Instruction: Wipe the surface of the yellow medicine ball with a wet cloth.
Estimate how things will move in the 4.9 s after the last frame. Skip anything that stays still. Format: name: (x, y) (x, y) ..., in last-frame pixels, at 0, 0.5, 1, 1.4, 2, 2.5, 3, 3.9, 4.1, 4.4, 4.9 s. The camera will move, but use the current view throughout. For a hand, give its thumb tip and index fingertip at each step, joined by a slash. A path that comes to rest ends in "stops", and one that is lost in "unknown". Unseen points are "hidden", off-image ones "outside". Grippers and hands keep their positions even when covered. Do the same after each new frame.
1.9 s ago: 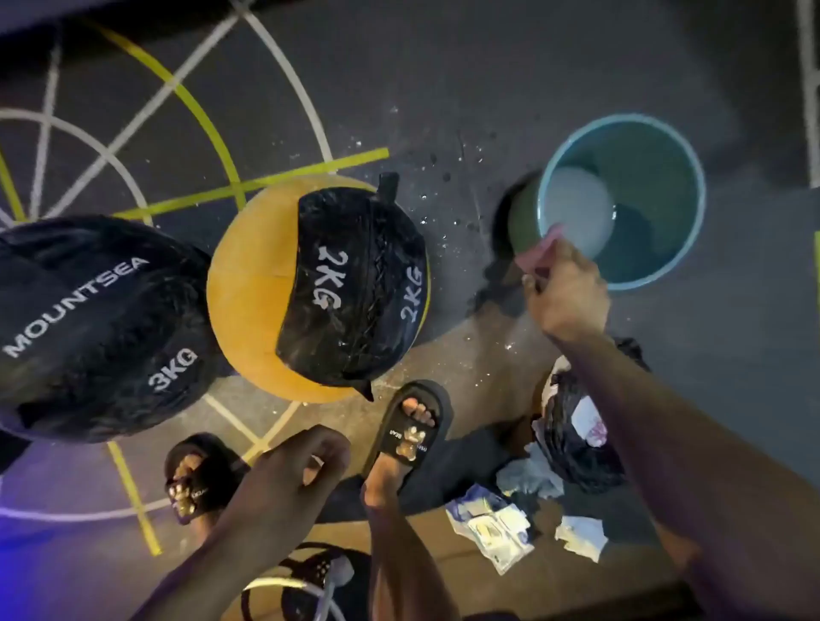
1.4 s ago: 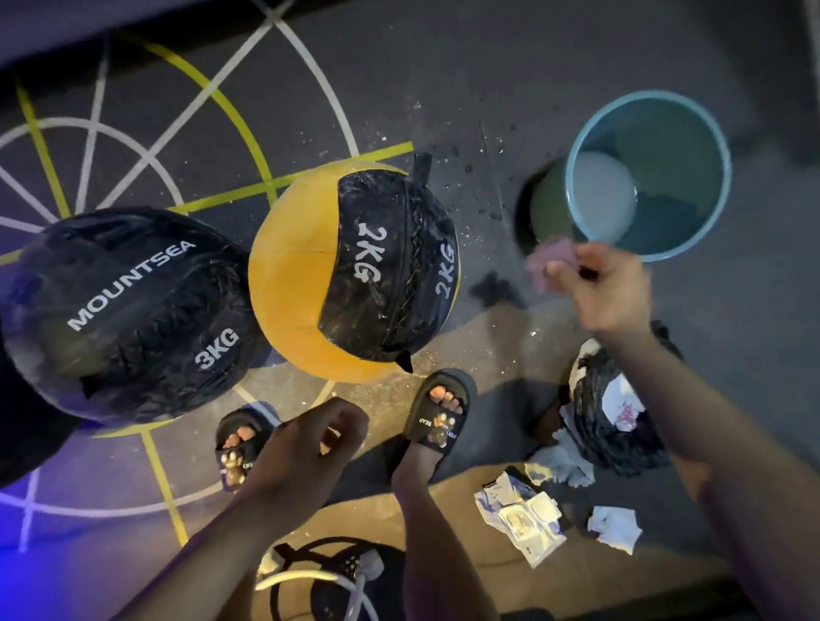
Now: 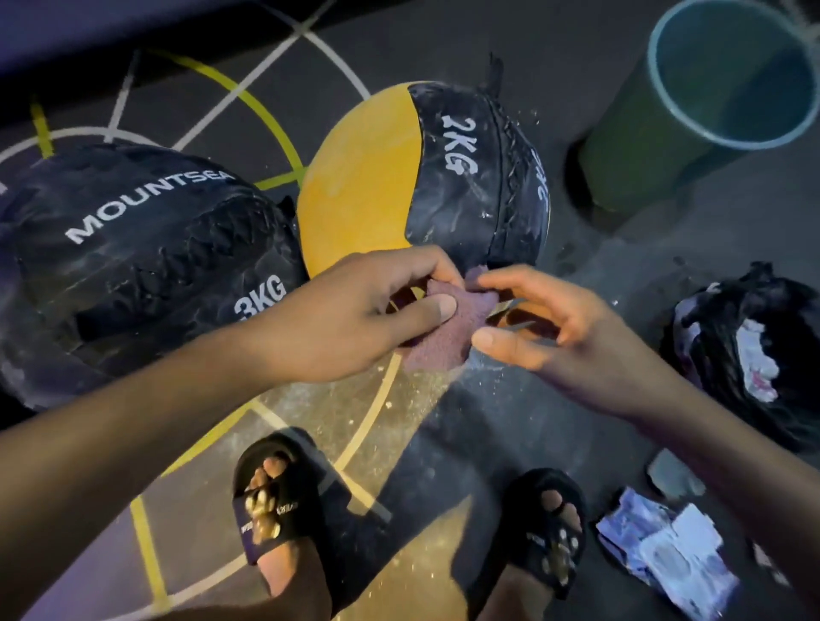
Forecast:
yellow and black 2KG medicine ball: (423, 192) (423, 192) (423, 192) (423, 192) (419, 229) (416, 234) (457, 411) (438, 434) (445, 430) (443, 417) (450, 421)
small pink cloth: (448, 327) (508, 357) (649, 508) (679, 364) (770, 271) outside (799, 405) (568, 562) (559, 524) (555, 467) (378, 520)
left hand: (453, 300)/(458, 306) (542, 309)/(539, 294) (648, 455)/(637, 399) (441, 227)/(440, 217) (582, 253)/(545, 312) (507, 298)/(514, 327) (464, 427)/(471, 470) (339, 505)/(348, 505) (334, 492)/(337, 507) (319, 482)/(328, 464) (346, 472)/(354, 454)
right hand: (479, 339)/(470, 291) (540, 380)/(585, 350) (692, 508)/(635, 398) (688, 346)/(692, 346) (794, 235)/(800, 246) outside outside (572, 555)/(595, 602) (555, 511)/(581, 568) (557, 457)/(554, 480) (413, 555)/(401, 527)

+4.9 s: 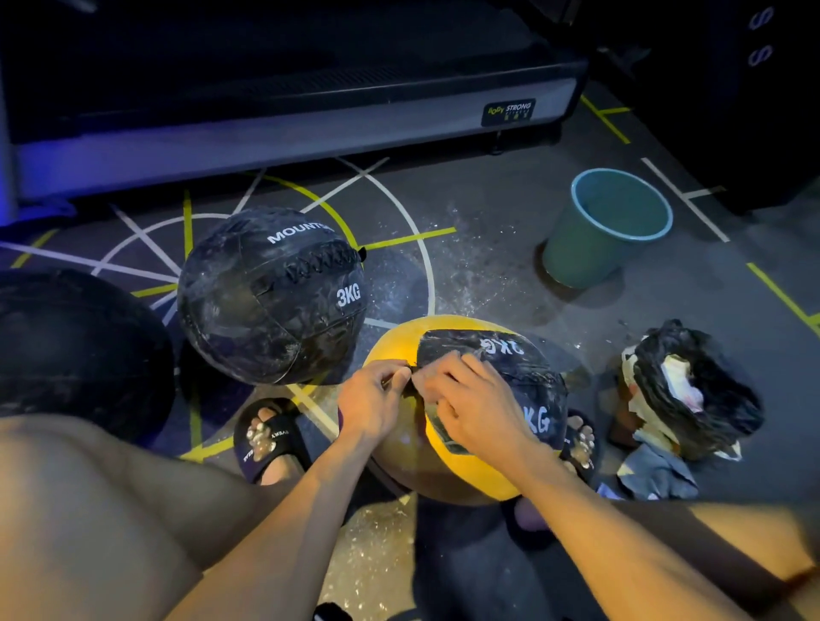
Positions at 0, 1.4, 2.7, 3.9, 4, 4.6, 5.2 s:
yellow and black 2KG medicine ball: (459, 410) (464, 410) (467, 411) (474, 414) stops
small pink cloth: (428, 382) (512, 368) (500, 360) (468, 382) (479, 397) (463, 376) (464, 371)
left hand: (406, 368)/(408, 366) (432, 366)/(443, 370) (434, 423)/(449, 366) (437, 416)/(455, 351) (435, 417)/(455, 353) (431, 409)/(452, 348) (429, 403)/(451, 348)
right hand: (448, 398)/(440, 390) (524, 379)/(508, 368) (513, 371)/(498, 368) (482, 400)/(478, 410) (493, 402)/(493, 417) (480, 381)/(464, 393) (480, 381)/(460, 389)

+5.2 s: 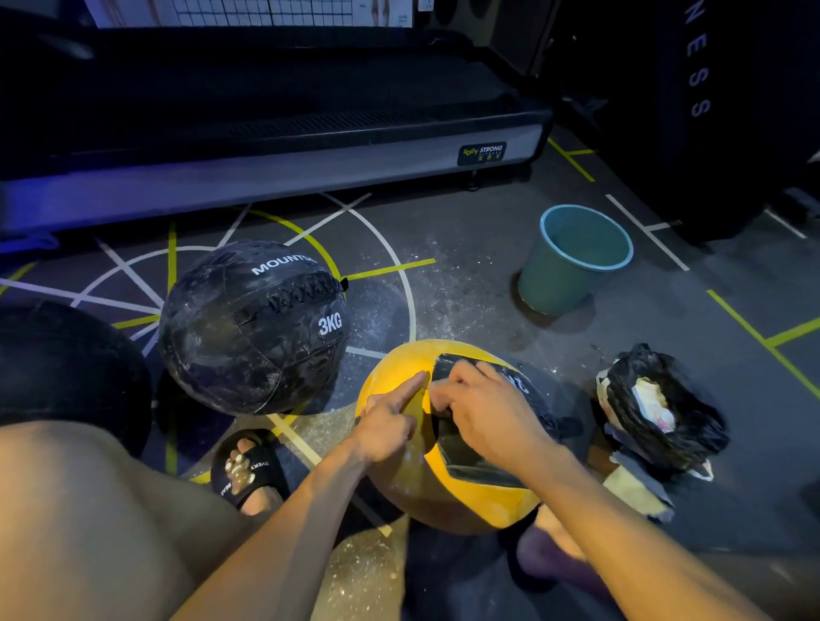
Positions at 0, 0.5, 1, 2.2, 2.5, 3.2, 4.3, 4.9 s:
small pink cloth: (439, 394) (430, 394) (446, 382) (512, 423) (507, 413) (433, 433) (499, 439) (434, 436)
left hand: (407, 428)/(428, 373) (405, 428)/(427, 374) (405, 429)/(427, 374) (429, 411)/(429, 377) (431, 415)/(423, 380) (423, 414)/(419, 384) (427, 402)/(414, 374) (408, 408)/(398, 380)
right hand: (455, 403)/(436, 412) (451, 394)/(437, 406) (462, 375)/(455, 395) (515, 432)/(509, 431) (508, 426)/(501, 421) (434, 477)/(423, 459) (497, 463)/(493, 451) (436, 467)/(427, 455)

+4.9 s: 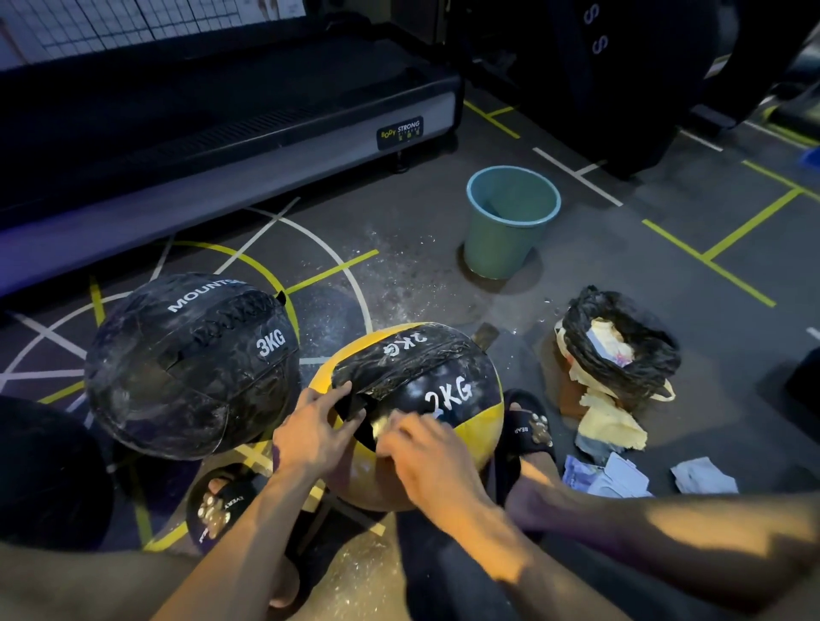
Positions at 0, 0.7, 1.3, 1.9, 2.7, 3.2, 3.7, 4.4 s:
yellow and black 2KG medicine ball: (407, 415) (400, 424) (403, 423) (396, 432) (395, 434) (393, 435) (387, 437) (379, 432)
small pink cloth: (387, 431) (453, 386) (366, 436) (396, 398) (348, 422) (383, 417) (471, 400) (458, 399)
left hand: (361, 409)/(347, 383) (357, 425)/(344, 395) (354, 436)/(345, 401) (336, 447)/(327, 413) (335, 460)/(327, 420) (314, 430)/(313, 388) (343, 421)/(350, 393) (361, 414)/(339, 386)
right hand: (396, 461)/(382, 452) (455, 398)/(442, 393) (373, 471)/(354, 463) (410, 428)/(391, 422) (362, 447)/(342, 452) (383, 451)/(367, 443) (475, 425)/(469, 413) (464, 421)/(456, 407)

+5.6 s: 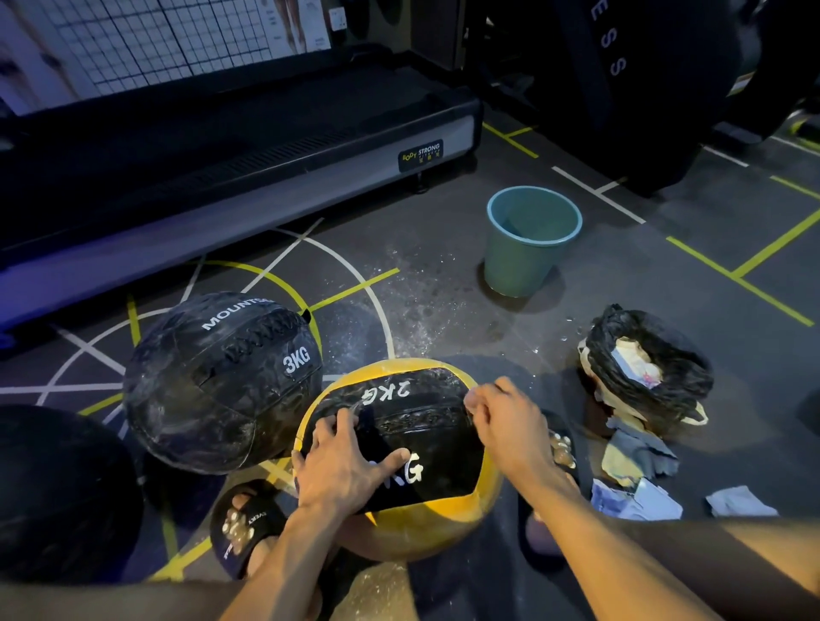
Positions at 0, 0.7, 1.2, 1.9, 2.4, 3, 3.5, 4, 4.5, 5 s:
yellow and black 2KG medicine ball: (398, 458) (399, 464) (398, 466) (409, 471) (411, 475) (409, 479) (405, 481) (410, 479) (410, 476) (411, 472)
small pink cloth: (473, 399) (476, 402) (437, 393) (396, 411) (402, 407) (445, 402) (405, 400) (355, 443) (386, 387) (359, 418)
left hand: (409, 448)/(358, 421) (410, 458)/(360, 423) (413, 461)/(361, 424) (407, 481)/(388, 424) (387, 491)/(379, 437) (369, 478)/(381, 451) (365, 494)/(387, 477) (373, 500)/(397, 474) (365, 495)/(395, 471) (358, 487)/(388, 466)
right hand: (479, 400)/(470, 398) (479, 396)/(476, 397) (441, 389)/(433, 390) (402, 412)/(387, 412) (406, 410)/(399, 413) (447, 381)/(459, 397) (415, 400)/(400, 405) (370, 453)/(362, 466) (403, 385)/(380, 398) (372, 423)/(355, 433)

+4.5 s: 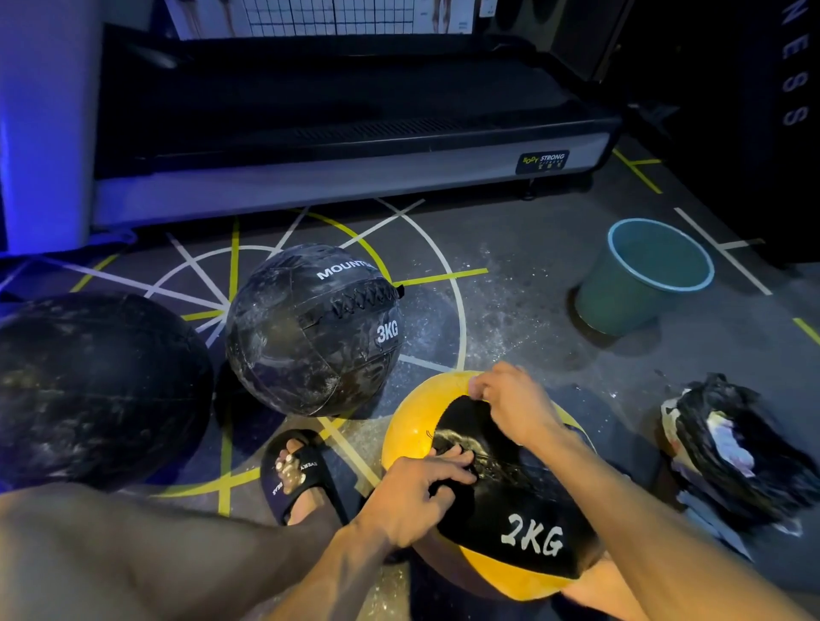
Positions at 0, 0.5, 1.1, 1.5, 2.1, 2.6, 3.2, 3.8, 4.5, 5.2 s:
yellow and black 2KG medicine ball: (491, 485) (492, 482) (499, 483) (499, 482) (495, 486) (499, 487) (496, 484) (492, 482) (486, 465) (484, 463)
small pink cloth: (478, 388) (452, 411) (480, 410) (501, 404) (471, 386) (580, 429) (575, 422) (576, 430) (624, 427) (620, 403)
left hand: (442, 489)/(474, 475) (436, 478)/(468, 468) (442, 462)/(471, 457) (441, 466)/(470, 463) (439, 465)/(466, 466) (439, 464)/(464, 467) (429, 458)/(454, 462) (432, 455)/(450, 436) (515, 491)/(526, 458) (518, 482)/(528, 450)
right hand: (496, 391)/(470, 396) (464, 420)/(443, 423) (486, 406)/(473, 407) (510, 399)/(494, 398) (472, 385)/(475, 394) (582, 425)/(581, 444) (577, 418)/(573, 429) (576, 430)/(573, 429) (636, 422)/(631, 416) (632, 406)/(621, 401)

